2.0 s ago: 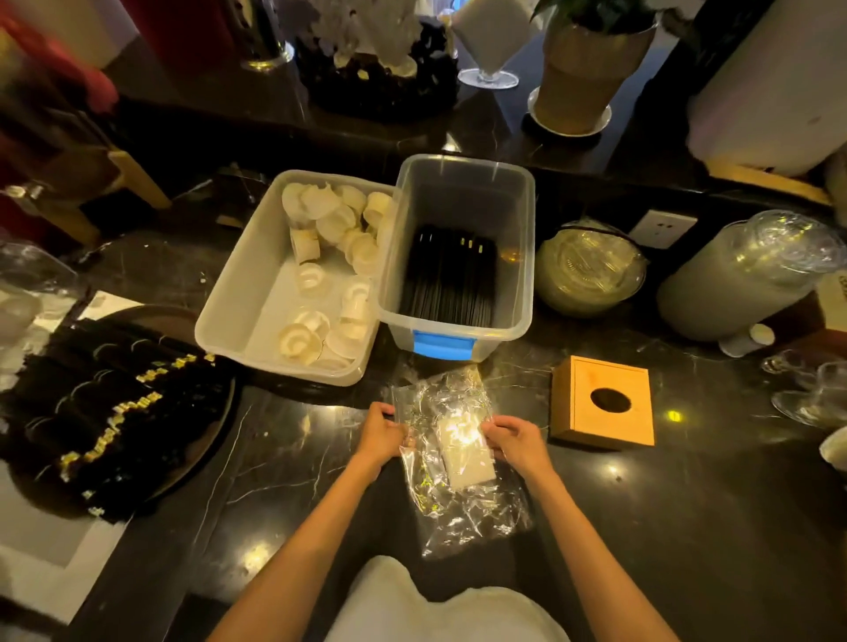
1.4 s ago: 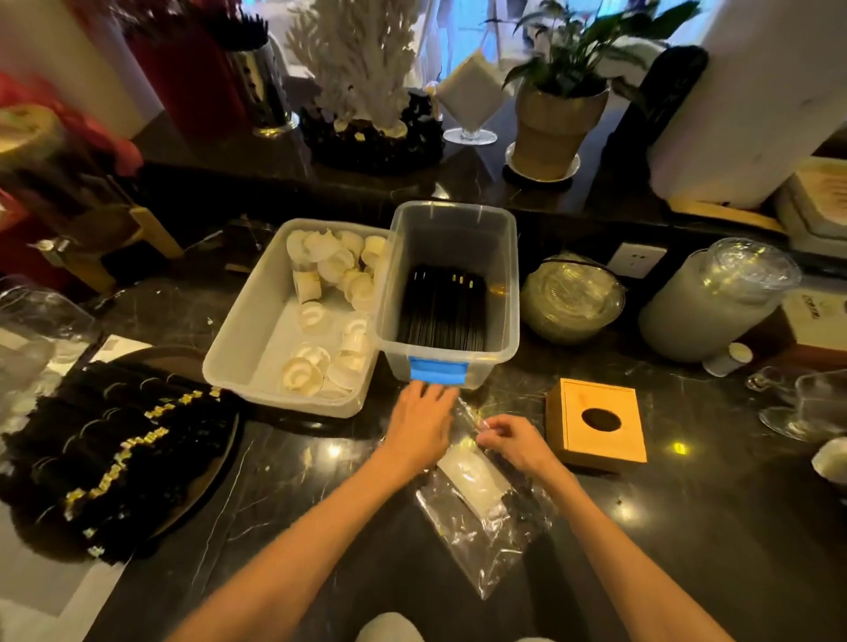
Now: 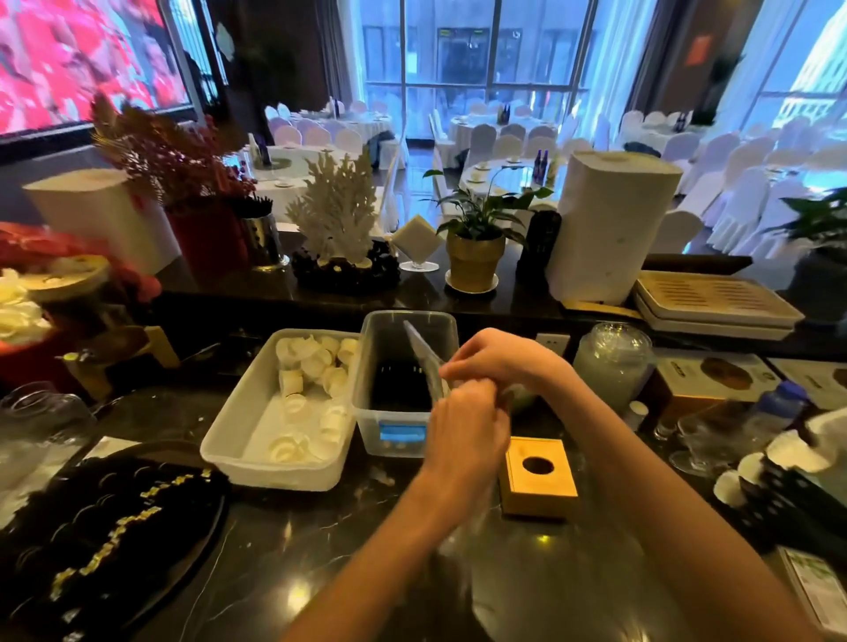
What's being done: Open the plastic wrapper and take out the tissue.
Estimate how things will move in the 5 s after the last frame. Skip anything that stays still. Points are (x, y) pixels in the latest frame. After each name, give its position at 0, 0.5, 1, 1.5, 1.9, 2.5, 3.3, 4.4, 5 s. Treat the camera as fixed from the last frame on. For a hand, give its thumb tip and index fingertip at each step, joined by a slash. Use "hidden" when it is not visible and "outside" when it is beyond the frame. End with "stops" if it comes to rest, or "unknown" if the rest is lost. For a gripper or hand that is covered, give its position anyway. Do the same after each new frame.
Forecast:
clear plastic wrapper: (439, 390) (467, 407) (521, 396) (432, 372) (385, 374) (445, 327) (426, 322) (421, 334) (457, 395)
white tissue stack: hidden (466, 480) (502, 487) (410, 430) (369, 449) (421, 407) (444, 402) (450, 427) (477, 466)
left hand: (507, 397)/(507, 392) (403, 334)/(409, 316) (446, 313)/(460, 312) (435, 312)/(442, 284) (390, 308)/(407, 286) (370, 273)/(387, 249) (378, 256)/(375, 236) (460, 183)/(450, 178) (461, 284)/(447, 295)
right hand: (437, 368)/(449, 380) (503, 339)/(487, 340) (575, 311)/(557, 310) (437, 298)/(438, 283) (394, 291)/(406, 288) (528, 268)/(600, 210) (459, 284)/(475, 226) (444, 316)/(476, 262) (519, 362)/(505, 336)

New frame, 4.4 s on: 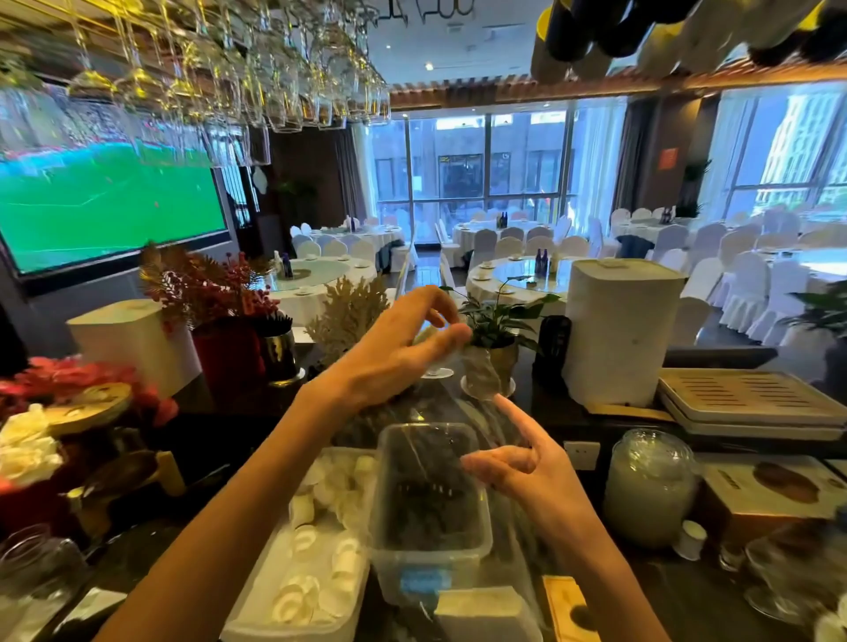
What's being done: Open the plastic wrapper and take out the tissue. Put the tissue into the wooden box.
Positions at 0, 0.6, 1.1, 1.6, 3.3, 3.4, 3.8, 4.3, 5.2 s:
clear plastic wrapper: (443, 490) (483, 559) outside outside outside outside outside outside outside
white tissue stack: (484, 614) outside outside outside hidden hidden outside (622, 598) outside
left hand: (472, 331)/(462, 323) (482, 429)/(468, 437) outside outside outside outside (470, 592)/(473, 574) (440, 617)/(437, 605) outside
right hand: (466, 463)/(494, 394) (553, 513)/(533, 477) outside outside unknown

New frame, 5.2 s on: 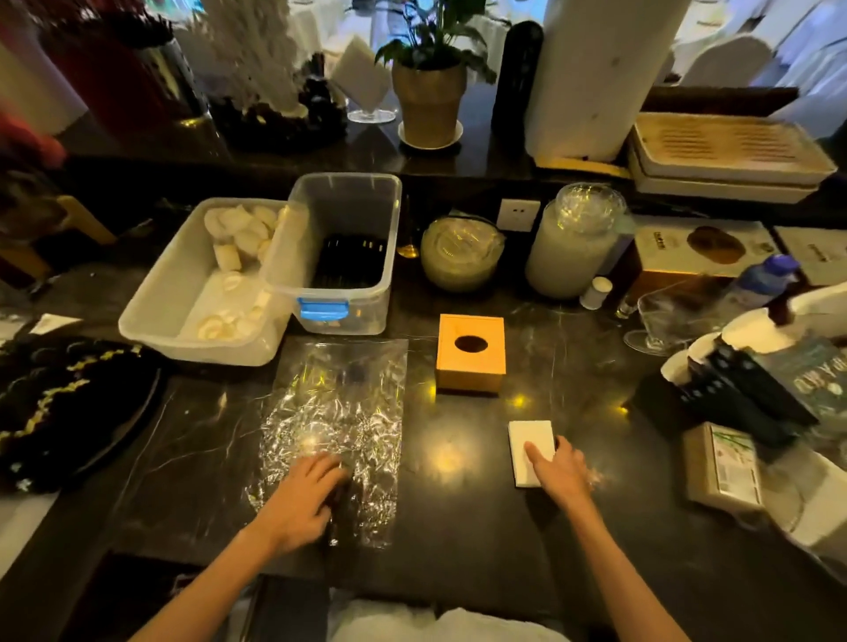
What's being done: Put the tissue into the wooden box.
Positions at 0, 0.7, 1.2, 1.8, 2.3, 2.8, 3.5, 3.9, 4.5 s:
white tissue stack: (532, 453) (533, 452) (533, 452) (533, 452) (533, 452) (533, 452) (543, 450) (544, 447) (588, 445)
wooden tissue box with sliding lid: (471, 352) (471, 352) (470, 350) (455, 448) stops
left hand: (324, 512)/(344, 472) (425, 333)/(426, 332) (446, 337)/(444, 324) (421, 443)/(420, 422) (418, 441)/(420, 423) (416, 441)/(419, 421) (549, 451)/(530, 424) (544, 468)/(534, 451) (567, 458)/(570, 416)
right hand: (528, 446)/(557, 442) (510, 340)/(505, 340) (496, 340)/(498, 330) (480, 439)/(486, 418) (457, 492)/(467, 430) (471, 378)/(475, 364) (582, 440)/(574, 456) (561, 464)/(555, 451) (602, 460)/(598, 426)

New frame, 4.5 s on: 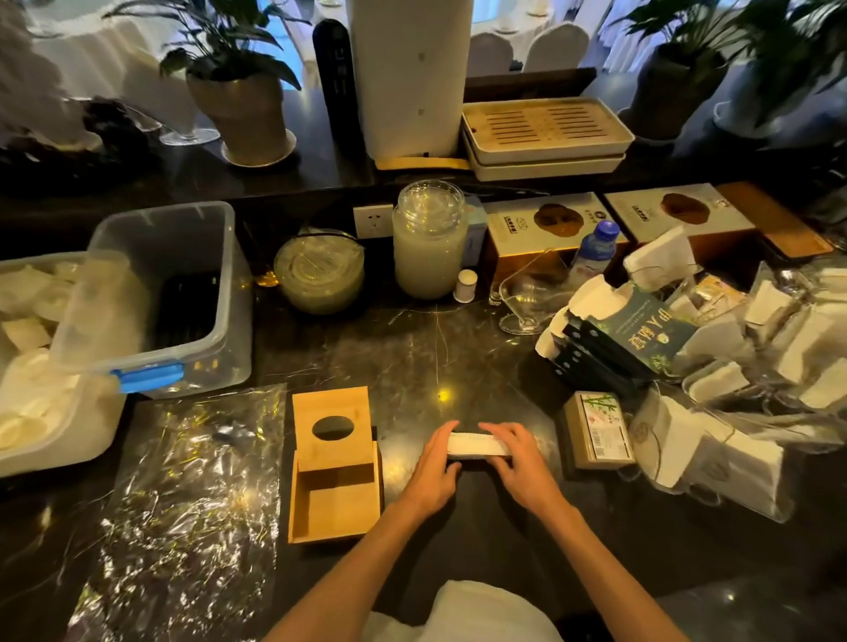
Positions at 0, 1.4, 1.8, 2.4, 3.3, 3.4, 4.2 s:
white tissue stack: (476, 446) (464, 496) (411, 467) (335, 499) (325, 507) (324, 508) (332, 508)
left hand: (458, 466)/(455, 421) (450, 465)/(455, 454) (283, 471)/(278, 450) (292, 495)/(302, 469) (289, 499)/(297, 471) (290, 500)/(298, 472) (289, 483)/(286, 460)
right hand: (491, 458)/(481, 424) (464, 491)/(453, 473) (419, 472)/(402, 465) (337, 495)/(328, 471) (322, 515)/(328, 480) (322, 514)/(327, 482) (370, 454)/(368, 440)

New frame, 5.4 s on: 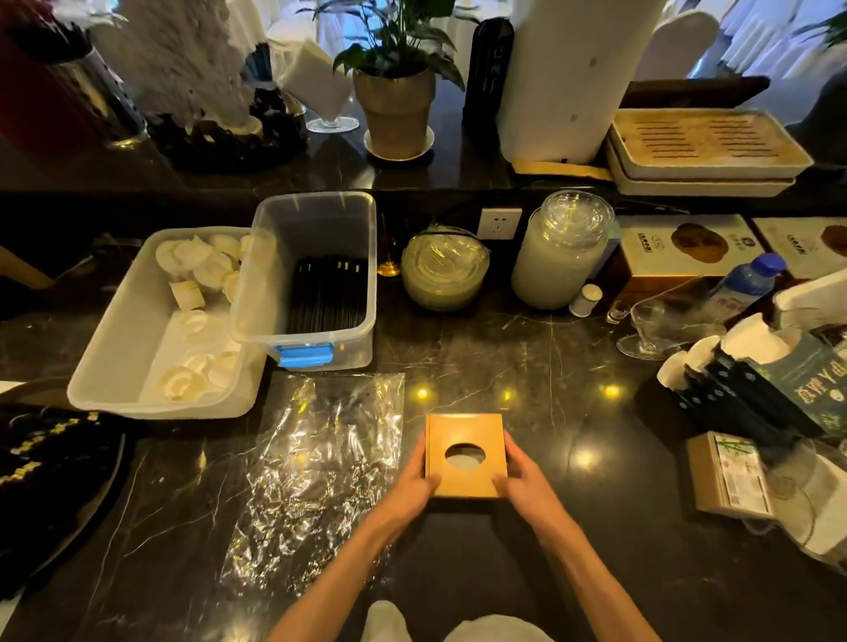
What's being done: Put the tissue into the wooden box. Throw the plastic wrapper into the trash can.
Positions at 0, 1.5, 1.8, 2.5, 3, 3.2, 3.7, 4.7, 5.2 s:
clear plastic wrapper: (322, 479) (317, 500) (355, 471) (579, 117) (632, 56) (607, 81) (643, 79) (610, 99) (675, 44)
wooden tissue box with sliding lid: (466, 457) (453, 330) stops
left hand: (440, 478)/(430, 426) (260, 476)/(247, 468) (290, 475)/(279, 467) (437, 29)/(444, 5) (462, 9)/outside (458, 10)/outside (562, 22)/outside (537, 16)/(535, 5) outside
right hand: (494, 487)/(494, 430) (384, 467)/(376, 473) (415, 457)/(415, 453) (801, 53)/outside outside outside outside (730, 12)/outside outside

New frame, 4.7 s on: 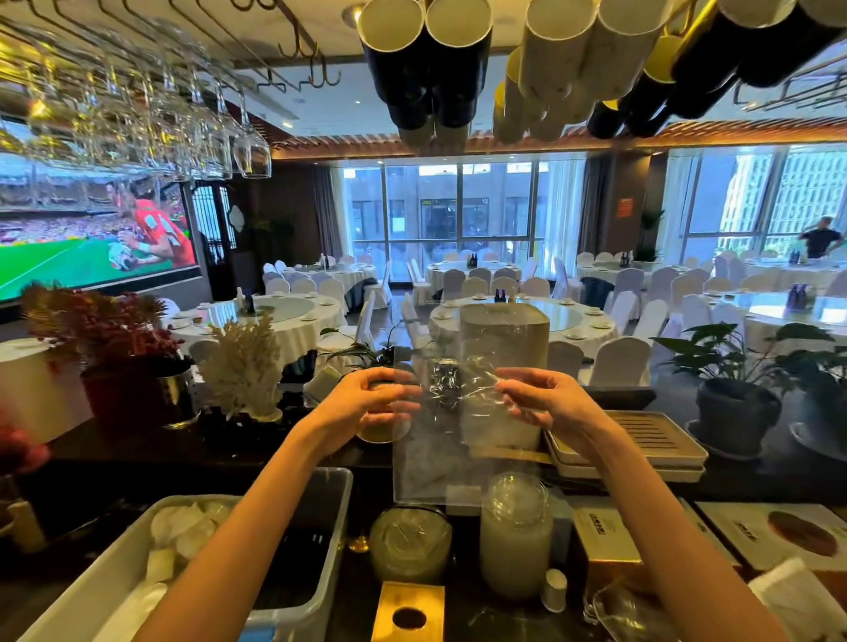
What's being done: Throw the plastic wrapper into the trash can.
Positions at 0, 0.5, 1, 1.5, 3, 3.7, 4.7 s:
clear plastic wrapper: (463, 424) (478, 403) (467, 391) (435, 425) (476, 584) hidden outside
left hand: (408, 389)/(414, 380) (404, 383)/(414, 359) (379, 371)/(405, 351) (422, 410)/(430, 390) (406, 572)/(426, 568) unknown
right hand: (506, 388)/(496, 378) (546, 369)/(531, 347) (564, 329)/(531, 309) (459, 369)/(437, 317) (554, 550)/(525, 514) unknown

